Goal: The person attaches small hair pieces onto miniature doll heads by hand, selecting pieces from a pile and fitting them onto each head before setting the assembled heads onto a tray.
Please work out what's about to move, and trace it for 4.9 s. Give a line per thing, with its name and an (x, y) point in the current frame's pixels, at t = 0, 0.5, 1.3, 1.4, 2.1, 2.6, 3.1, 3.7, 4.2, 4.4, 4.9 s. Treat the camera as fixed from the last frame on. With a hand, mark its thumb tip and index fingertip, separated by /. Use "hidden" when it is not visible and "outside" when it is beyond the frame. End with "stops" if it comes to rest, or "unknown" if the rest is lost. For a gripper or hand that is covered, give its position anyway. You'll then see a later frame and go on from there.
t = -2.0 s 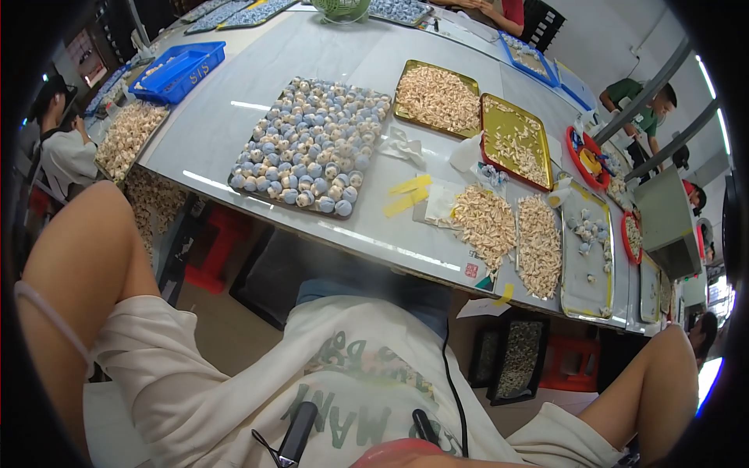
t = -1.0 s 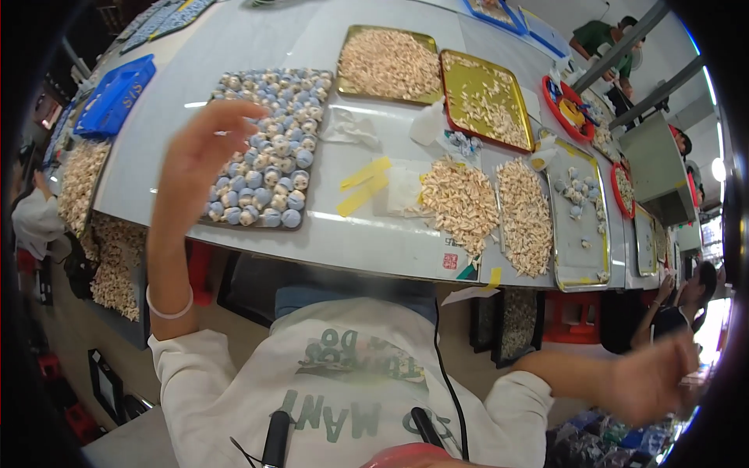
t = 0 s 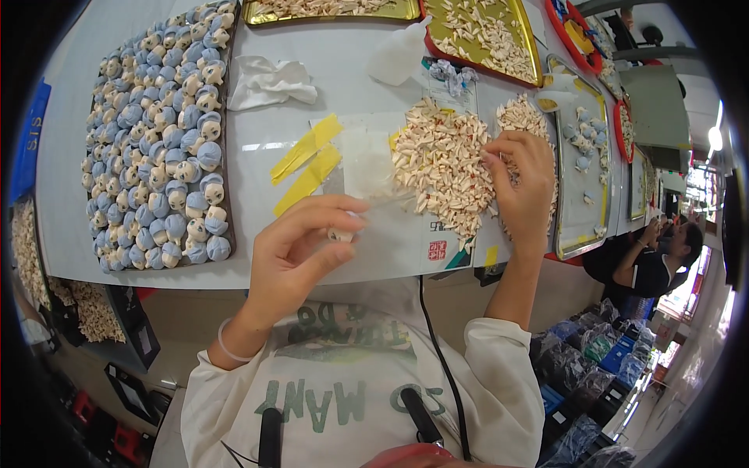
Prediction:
blue-haired doll head: (339, 232) (345, 230) (365, 247) (367, 248) (349, 251) (364, 264) (368, 283) (348, 290) (321, 243) (314, 241) (327, 248)
small beige doll piece: hidden (504, 202) (440, 193) (428, 187) (408, 184) (380, 284) (405, 292) (375, 285) (360, 247) stops
left hand: (349, 253)/(354, 225) (352, 259)/(349, 220) (347, 268)/(344, 214) (351, 267)/(342, 211) (322, 273)/(326, 217) (333, 265)/(359, 241) (364, 315)/(365, 262) (369, 318)/(358, 269) (350, 269)/(340, 232) (349, 267)/(331, 228) (349, 266)/(343, 239)
right hand: (497, 157)/(500, 150) (508, 211)/(515, 202) (440, 197)/(449, 185) (429, 190)/(437, 178) (420, 192)/(419, 177) (382, 278)/(388, 278) (395, 292)/(416, 288) (392, 296)/(392, 290) (527, 189)/(529, 178) (534, 184)/(537, 178) (548, 192)/(553, 195)

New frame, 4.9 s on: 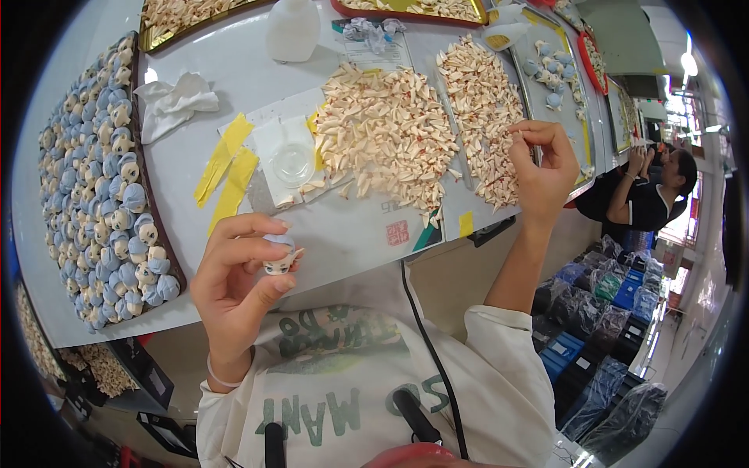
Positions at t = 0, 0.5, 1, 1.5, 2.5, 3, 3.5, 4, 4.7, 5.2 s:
blue-haired doll head: (279, 255) (298, 255) (324, 261) (330, 268) (336, 267) (556, 127) (542, 103) (564, 102) hidden hidden
small beige doll piece: (515, 135) (469, 154) (335, 134) (312, 159) (310, 265) hidden hidden hidden hidden hidden
silver tray with yellow tape: (559, 99) (559, 99) (559, 99) (559, 99) (559, 99) (559, 99) (545, 99) (569, 111) outside hidden
batch of assembled doll heads: (551, 69) (551, 69) (551, 69) (551, 69) (551, 69) (551, 69) (551, 69) (580, 83) hidden hidden
left hand: (291, 276)/(276, 248) (290, 279)/(284, 247) (281, 277)/(276, 229) (294, 305)/(277, 247) (308, 275)/(293, 251) (311, 263)/(297, 234) (304, 258)/(303, 234) (215, 278)/(211, 271) (214, 282)/(221, 276) (219, 293)/(216, 277)
right hand: (517, 137)/(525, 140) (486, 148)/(486, 132) (346, 136)/(341, 119) (339, 155)/(323, 139) (314, 274)/(318, 248) (546, 140)/(554, 119) (572, 179)/(559, 185) (607, 189)/(605, 177) (673, 82)/(667, 71) unknown

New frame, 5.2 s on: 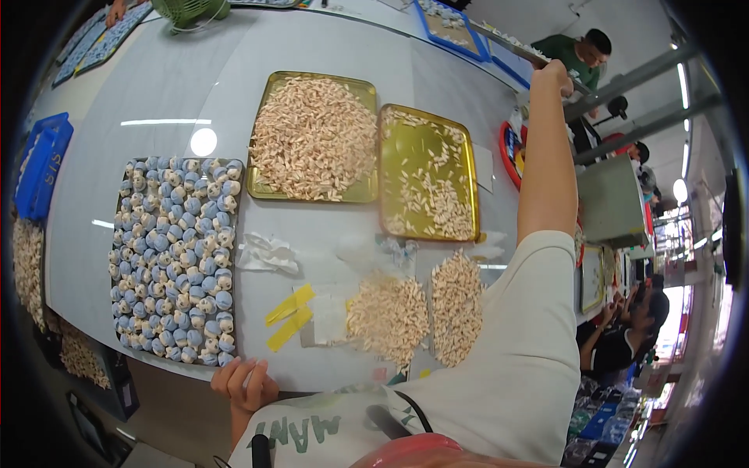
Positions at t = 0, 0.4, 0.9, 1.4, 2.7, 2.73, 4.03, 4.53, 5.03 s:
silver tray with yellow tape: (521, 49) (478, 35) (525, 2) (619, 146) (534, 310) (534, 310) (514, 308) (501, 305) (501, 305)
batch of assembled doll heads: (510, 41) (439, 22) (439, 22) hidden hidden hidden hidden hidden hidden
small beige doll piece: hidden hidden hidden hidden hidden hidden hidden (464, 321) (481, 315)
left hand: (258, 374)/(261, 365) (265, 380)/(257, 368) (261, 377)/(258, 367) (253, 362)/(258, 359) (185, 316)/(167, 284) (191, 315)/(172, 282) (194, 311)/(187, 282) (188, 314)/(178, 293) (199, 312)/(186, 298)
right hand: (559, 65)/(558, 66) (530, 29)/(528, 26) (536, 7)/(541, 9) (676, 225)/(666, 216) (533, 364)/(542, 362) (533, 363)/(547, 361) (490, 329)/(499, 315) (469, 324)/(470, 318) (484, 314)/(488, 313)

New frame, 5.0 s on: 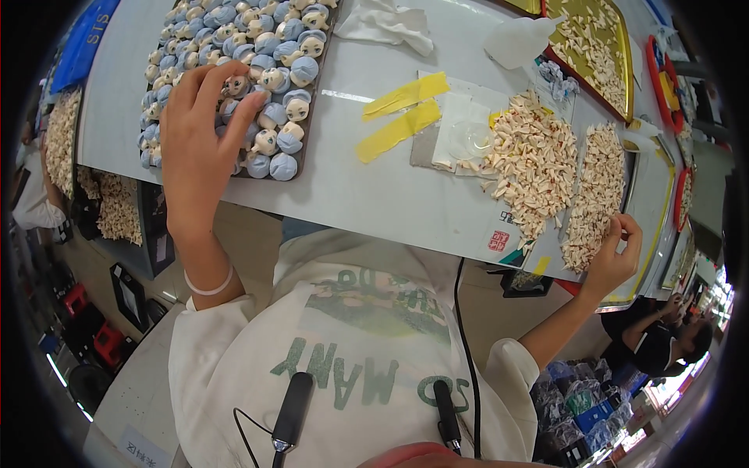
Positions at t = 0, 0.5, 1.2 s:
small beige doll piece: (613, 218) (620, 226) (613, 240)
blue-haired doll head: (238, 87) (243, 97) (406, 185)
left hand: (256, 94)/(242, 74) (239, 97)/(240, 76) (411, 204)/(424, 166)
right hand: (618, 218)/(621, 220) (622, 230)/(628, 227) (613, 243)/(621, 239)

